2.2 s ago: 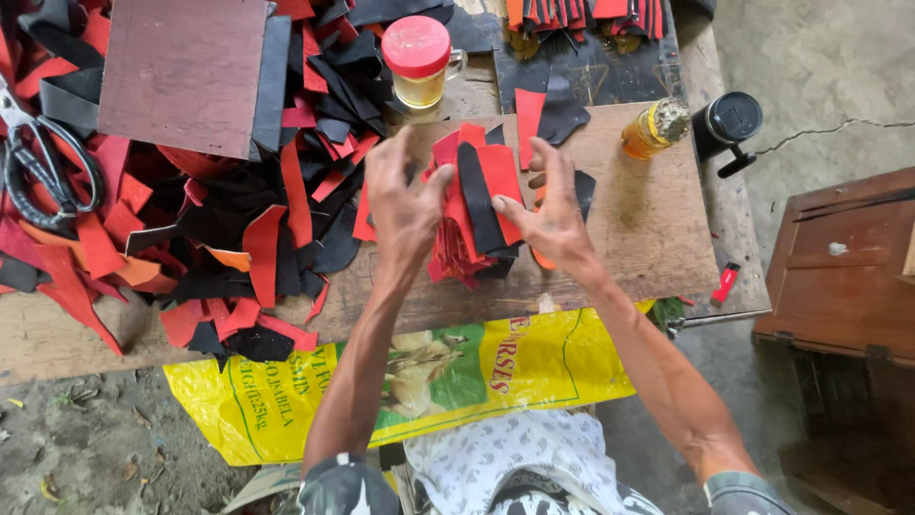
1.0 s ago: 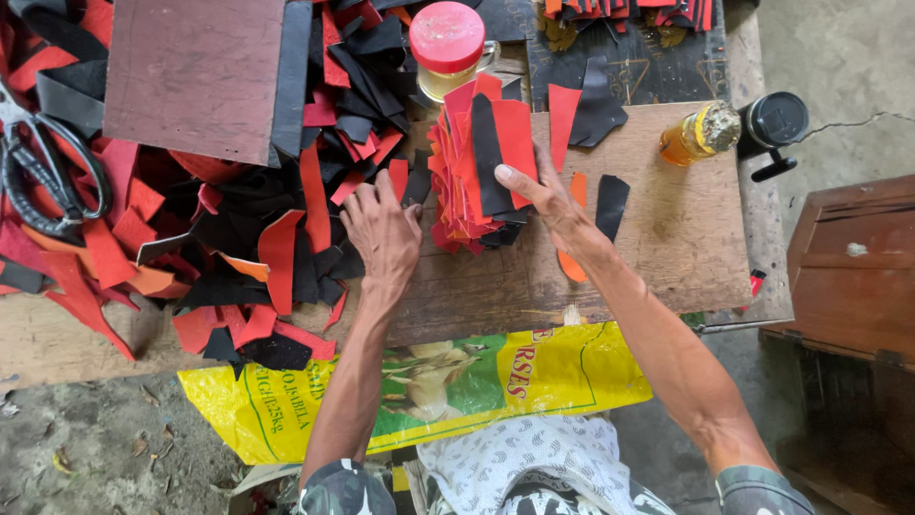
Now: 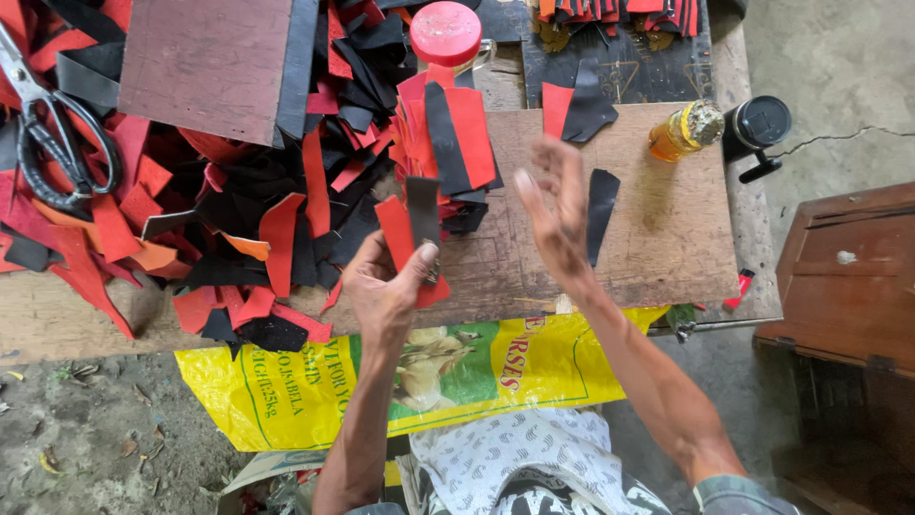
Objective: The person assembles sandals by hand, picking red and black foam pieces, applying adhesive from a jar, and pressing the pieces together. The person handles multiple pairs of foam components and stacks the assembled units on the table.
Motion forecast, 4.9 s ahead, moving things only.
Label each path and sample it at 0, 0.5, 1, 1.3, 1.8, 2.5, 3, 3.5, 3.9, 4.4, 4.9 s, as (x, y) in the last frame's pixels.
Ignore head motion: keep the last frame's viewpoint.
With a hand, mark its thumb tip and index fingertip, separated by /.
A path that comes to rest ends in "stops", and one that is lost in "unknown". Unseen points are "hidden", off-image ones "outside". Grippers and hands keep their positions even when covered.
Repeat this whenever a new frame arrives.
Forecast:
red foam strip: (405, 249) (484, 274) (526, 268) (528, 267) (530, 260) (532, 260) (528, 258) (525, 257) (526, 259) (526, 266) (526, 267)
black foam strip with gold logo: (423, 223) (544, 262) (556, 268) (556, 265) (556, 259) (554, 259) (551, 260) (551, 259) (550, 261) (550, 269) (550, 272)
left hand: (428, 250)/(413, 234) (478, 270)/(475, 245) (518, 295)/(520, 249) (526, 300)/(526, 244) (530, 298)/(528, 233) (530, 298)/(529, 230) (523, 295)/(526, 229) (520, 292)/(520, 225) (523, 291)/(520, 223) (523, 281)/(526, 246) (523, 283)/(523, 244)
right hand: (518, 184)/(539, 142) (549, 275)/(541, 239) (550, 297)/(551, 234) (551, 296)/(553, 231) (549, 296)/(555, 223) (547, 296)/(552, 224) (546, 293)/(549, 232) (540, 300)/(546, 237) (538, 299)/(545, 237) (544, 291)/(543, 248) (544, 292)/(542, 250)

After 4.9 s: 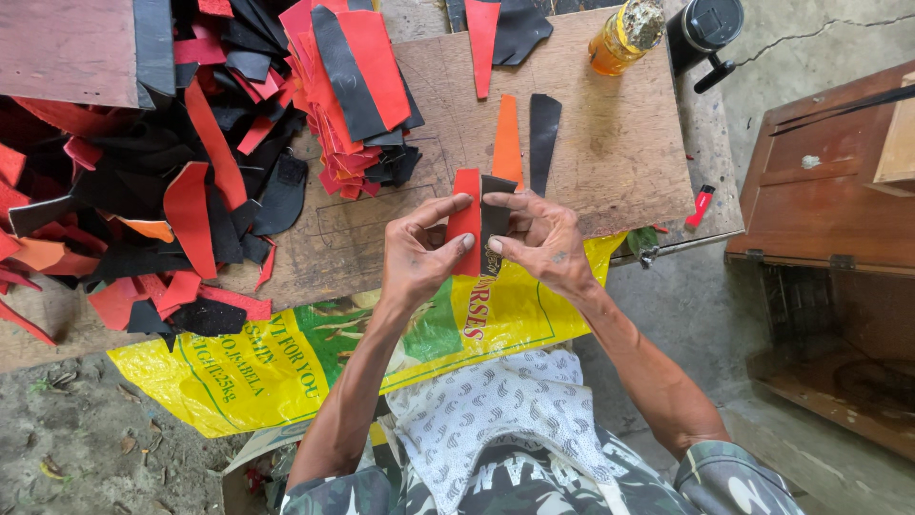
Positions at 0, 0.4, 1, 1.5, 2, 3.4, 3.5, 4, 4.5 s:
black foam strip with gold logo: (495, 223) (493, 228) (496, 229) (499, 240) (497, 239) (499, 235) (499, 236) (542, 232) (527, 233)
left hand: (471, 239)/(466, 196) (468, 249)/(469, 201) (471, 236)/(469, 200) (482, 246)/(472, 195) (464, 226)/(454, 179) (472, 217)/(473, 185) (474, 218)/(476, 187) (463, 204)/(460, 186) (492, 225)/(489, 207)
right hand: (494, 245)/(487, 199) (491, 248)/(487, 200) (491, 243)/(489, 201) (500, 233)/(492, 194) (500, 232)/(492, 195) (502, 223)/(493, 188) (502, 224)/(494, 191) (546, 242)/(549, 231) (524, 231)/(516, 204)

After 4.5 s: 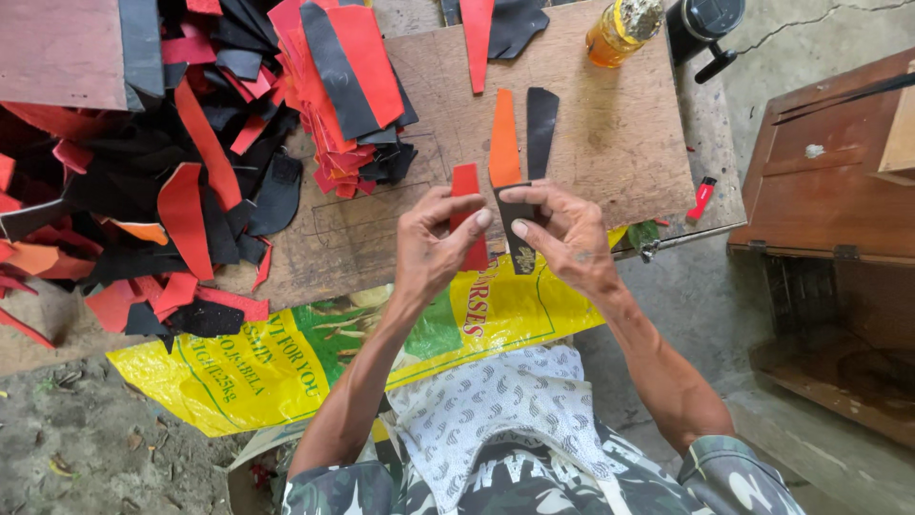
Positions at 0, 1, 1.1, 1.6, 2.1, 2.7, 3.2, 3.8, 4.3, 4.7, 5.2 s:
black foam strip with gold logo: (519, 229) (497, 201) (496, 201) (493, 203) (491, 204) (488, 198) (487, 200) (489, 204) stops
left hand: (484, 222)/(481, 204) (465, 239)/(474, 188) (467, 242)/(476, 190) (471, 247)/(476, 187) (477, 249)/(476, 185) (474, 248)/(470, 179) (472, 247)/(464, 174) (470, 244)/(469, 178) (468, 240)/(458, 180) stops
right hand: (516, 227)/(507, 200) (508, 243)/(498, 166) (507, 243)/(498, 167) (503, 247)/(496, 169) (502, 247)/(494, 169) (494, 251)/(482, 209) (492, 251)/(481, 200) (495, 242)/(483, 204) (490, 246)/(485, 206) (492, 246)/(485, 208) (486, 249)/(479, 211)

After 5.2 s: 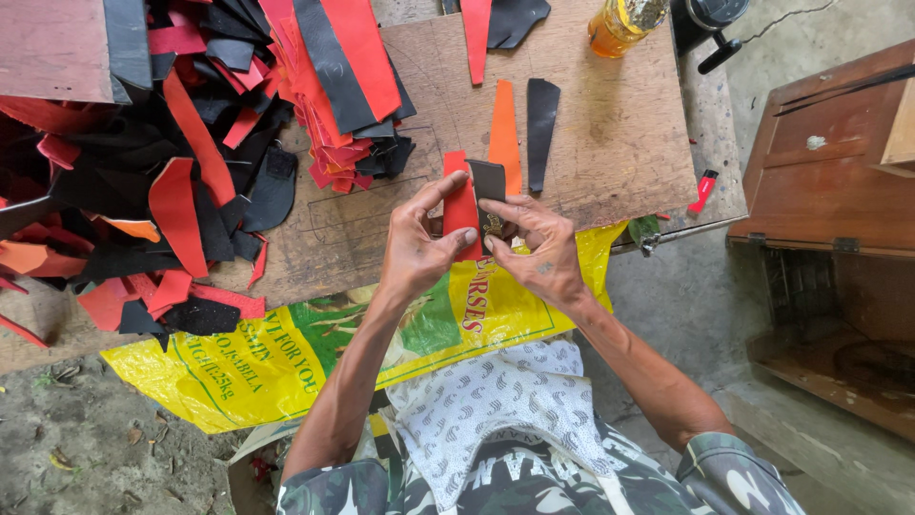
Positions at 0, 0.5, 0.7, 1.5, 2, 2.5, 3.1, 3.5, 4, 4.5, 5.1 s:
red foam strip: (460, 206) (467, 211) (467, 217) (467, 226) (470, 229) (470, 231) (468, 233) (466, 239) (465, 244) stops
black foam strip with gold logo: (490, 203) (499, 210) (497, 215) (495, 227) (498, 226) (500, 226) (496, 229) (495, 239) (496, 245) stops
left hand: (473, 236)/(465, 171) (484, 241)/(472, 182) (473, 225)/(474, 185) (484, 237)/(476, 197) (476, 225)/(470, 193) stops
right hand: (490, 244)/(483, 205) (500, 229)/(494, 190) (494, 236)/(492, 194) (496, 235)/(493, 199) (494, 228)/(494, 188) (496, 229)/(497, 191) (491, 232)/(492, 192) (494, 224)/(491, 198) (494, 229)/(492, 201) (493, 229)/(492, 201) (504, 210)/(509, 190)

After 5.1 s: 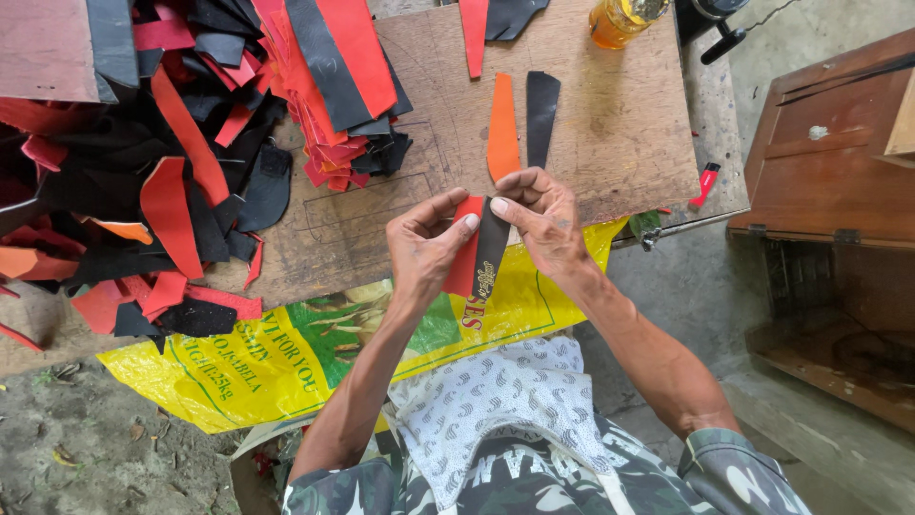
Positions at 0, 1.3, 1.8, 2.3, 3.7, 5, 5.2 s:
red foam strip: (463, 248) (463, 248) (467, 250) (464, 251) (468, 237) (442, 192) (325, 79)
black foam strip with gold logo: (490, 248) (492, 249) (497, 249) (496, 250) (494, 228) (475, 186) (355, 54)
left hand: (473, 220)/(461, 193) (473, 227)/(465, 199) (467, 217)/(456, 198) (466, 216)/(452, 200) (465, 203)/(448, 185) (448, 180)/(428, 144) (324, 43)/(303, 10)
right hand: (499, 205)/(503, 185) (497, 208)/(501, 187) (493, 212)/(494, 175) (490, 218)/(495, 170) (483, 218)/(476, 201) (488, 238)/(476, 225) (493, 230)/(485, 191)

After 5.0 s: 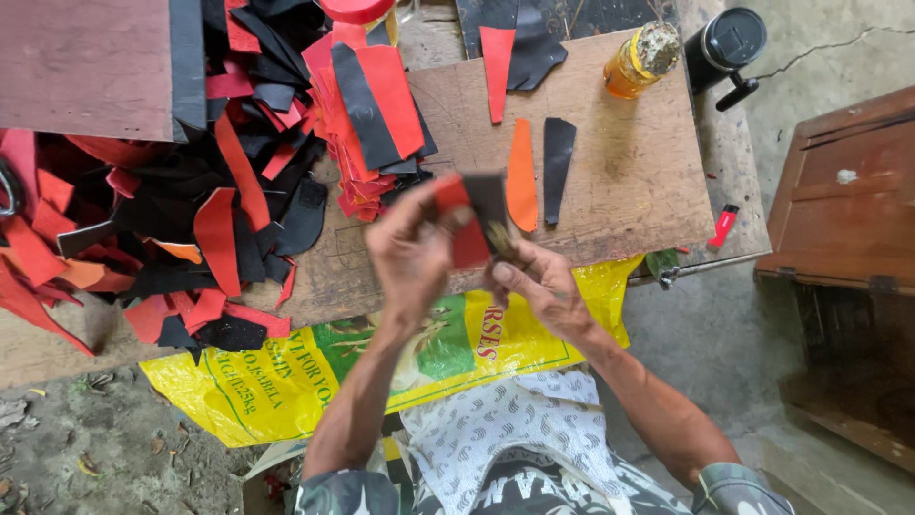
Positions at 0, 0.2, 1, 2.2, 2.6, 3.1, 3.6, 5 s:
red foam strip: (460, 222) (358, 120) stops
black foam strip with gold logo: (492, 216) (385, 99) (380, 103) stops
orange foam strip: (522, 175) (522, 175) (522, 175) (481, 217) (483, 233) (495, 216) stops
plain black foam strip: (556, 169) (556, 169) (556, 169) (538, 215) (521, 222) (524, 212) (521, 208) (522, 204)
left hand: (465, 211)/(448, 178) (359, 92)/(343, 64) (530, 195)/(518, 166) (494, 258)/(478, 215) (499, 284)/(484, 233) (507, 273)/(498, 220) (506, 271)/(495, 209) (506, 273)/(495, 209)
right hand: (502, 266)/(491, 253) (507, 257)/(501, 221) (562, 193)/(577, 174) (552, 236)/(547, 209) (526, 265)/(523, 212) (526, 269)/(530, 202) (527, 266)/(530, 196) (525, 264)/(531, 190)

